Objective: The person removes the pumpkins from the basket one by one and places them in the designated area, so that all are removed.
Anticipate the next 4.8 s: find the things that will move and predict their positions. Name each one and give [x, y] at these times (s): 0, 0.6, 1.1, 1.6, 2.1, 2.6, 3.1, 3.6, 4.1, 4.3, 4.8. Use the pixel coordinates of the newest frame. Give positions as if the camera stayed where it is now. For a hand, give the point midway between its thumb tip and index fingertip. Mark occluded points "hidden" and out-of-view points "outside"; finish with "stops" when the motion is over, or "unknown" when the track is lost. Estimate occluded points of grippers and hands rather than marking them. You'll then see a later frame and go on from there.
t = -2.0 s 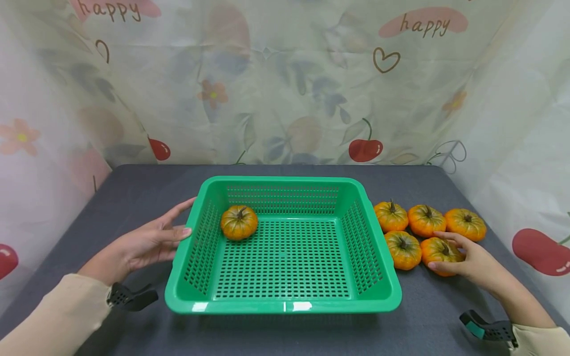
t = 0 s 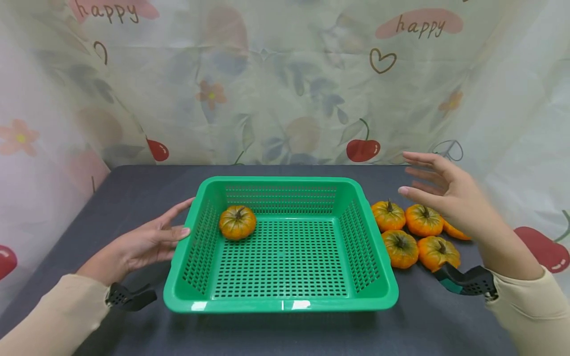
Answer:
small orange pumpkin: [237, 222] [237, 222] [237, 222] [237, 222] [236, 223] [234, 229] [233, 231] [232, 231] [231, 224] [237, 220] [259, 210]
right hand: [397, 173] [319, 163] [258, 182] [239, 203] [236, 210] [233, 223] [230, 227] [230, 228] [229, 221] [234, 218] [254, 208]

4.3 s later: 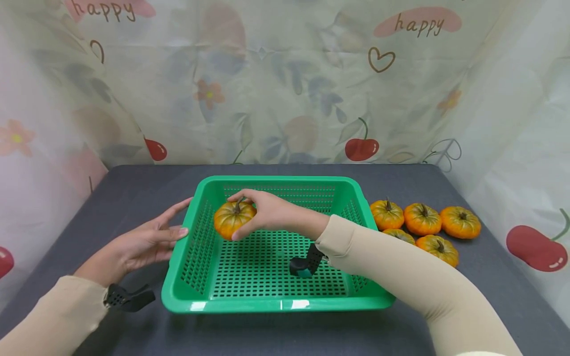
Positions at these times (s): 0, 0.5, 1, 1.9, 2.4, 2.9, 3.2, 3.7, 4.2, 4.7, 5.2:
small orange pumpkin: [235, 220] [257, 210] [286, 200] [345, 200] [383, 199] [421, 207] [459, 211] [482, 229] [483, 248] [482, 256] [479, 259]
right hand: [232, 218] [253, 208] [280, 198] [338, 198] [375, 194] [414, 200] [447, 204] [470, 220] [473, 233] [470, 239] [467, 245]

